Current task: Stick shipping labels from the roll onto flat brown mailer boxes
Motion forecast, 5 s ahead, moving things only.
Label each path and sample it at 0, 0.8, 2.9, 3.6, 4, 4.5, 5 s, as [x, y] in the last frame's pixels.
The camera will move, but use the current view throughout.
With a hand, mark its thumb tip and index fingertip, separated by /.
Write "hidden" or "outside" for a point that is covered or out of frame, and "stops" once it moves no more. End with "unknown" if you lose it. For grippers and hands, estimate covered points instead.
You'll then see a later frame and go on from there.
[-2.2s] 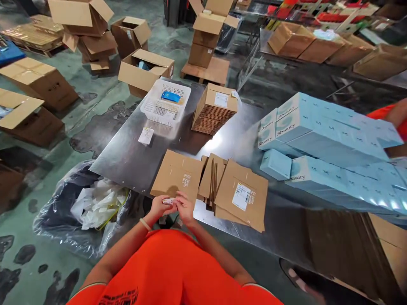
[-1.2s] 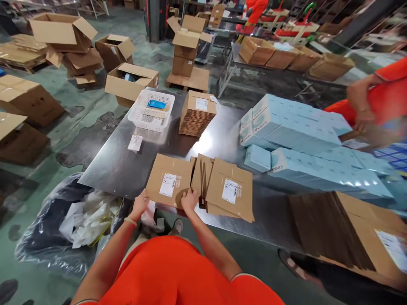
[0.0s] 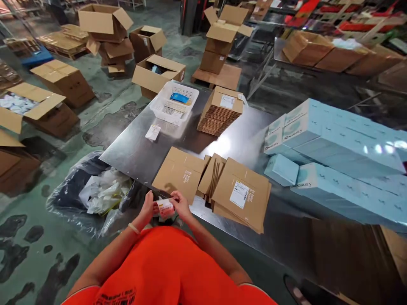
strip of white shipping labels: [164, 208] [170, 194] [158, 196] [160, 203] [161, 200] [164, 203] [150, 199]
flat brown mailer box: [180, 174] [180, 174] [197, 172] [247, 196] stops
white shipping label: hidden [170, 190] [195, 174] [245, 197] stops
white shipping label: hidden hidden hidden hidden [161, 196] [172, 187] [182, 175]
left hand: [158, 192]/[158, 194] [172, 195]/[172, 188] [164, 189]/[165, 184] [156, 187]/[156, 188] [165, 199]/[163, 192] [168, 203]/[166, 202] [153, 205]/[153, 206]
right hand: [168, 200]/[170, 198] [173, 189]/[174, 188] [217, 190]/[220, 187] [166, 202]/[167, 202] [165, 191]/[165, 191] [181, 177]/[180, 179] [170, 176]/[175, 167]

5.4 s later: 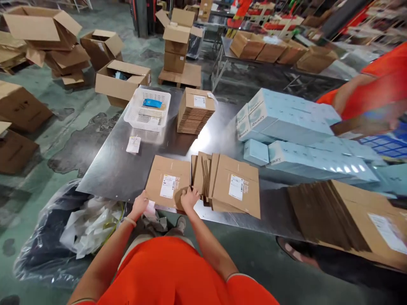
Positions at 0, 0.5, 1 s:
strip of white shipping labels: [150, 211] [167, 212] [170, 210]
flat brown mailer box: [169, 182] [230, 174] [238, 187]
white shipping label: [168, 186] [232, 178] [236, 188]
left hand: [147, 200]/[149, 192] [168, 210]/[168, 207] [164, 191]/[162, 190]
right hand: [186, 192]/[187, 188] [253, 188]/[255, 184] [173, 212]/[176, 212]

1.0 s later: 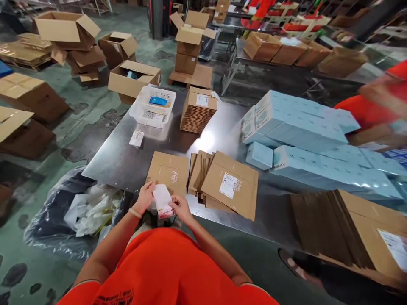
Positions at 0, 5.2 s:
strip of white shipping labels: [163, 201] [144, 197]
left hand: [159, 182]/[158, 182] [148, 187]/[145, 187]
right hand: [165, 203]/[168, 204] [176, 175]/[183, 171]

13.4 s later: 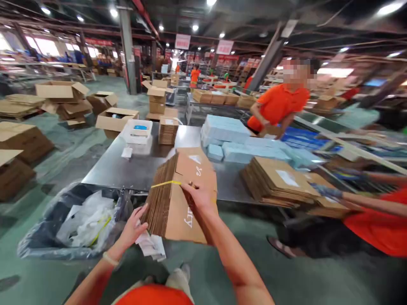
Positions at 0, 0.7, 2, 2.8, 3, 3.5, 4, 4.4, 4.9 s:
strip of white shipping labels: [151, 245] [140, 201] hidden [148, 185] [159, 194] [163, 191] stops
bundle of flat printed mailer boxes: [183, 197] [159, 162] [155, 166] stops
yellow plastic strap: [169, 183] [154, 156] [154, 162] [158, 162] [162, 163] [163, 165] [165, 166] stops
left hand: [148, 222]/[149, 205] [124, 180]/[122, 182] unknown
right hand: [181, 183]/[193, 195] [162, 146]/[160, 147] [173, 170]/[174, 171] [174, 168]/[174, 169] [174, 169]/[176, 173] [174, 171]/[175, 174] unknown

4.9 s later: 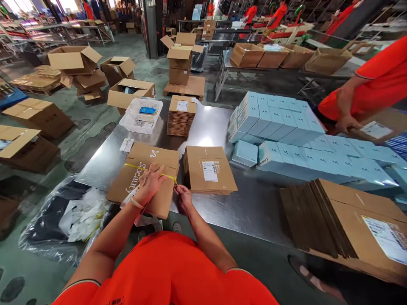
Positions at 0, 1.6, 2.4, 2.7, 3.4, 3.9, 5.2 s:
strip of white shipping labels: [146, 220] [138, 217] [112, 216] [114, 244] [106, 259] hidden [119, 227]
yellow plastic strap: [167, 176] [160, 176] [114, 194] [87, 183] [70, 191] hidden [64, 233]
left hand: [164, 176]/[163, 167] [154, 175]/[158, 175] [128, 206]/[135, 196] [116, 219]/[111, 206] [106, 248]/[106, 238] unknown
right hand: [176, 186]/[177, 188] [185, 180]/[184, 179] unknown

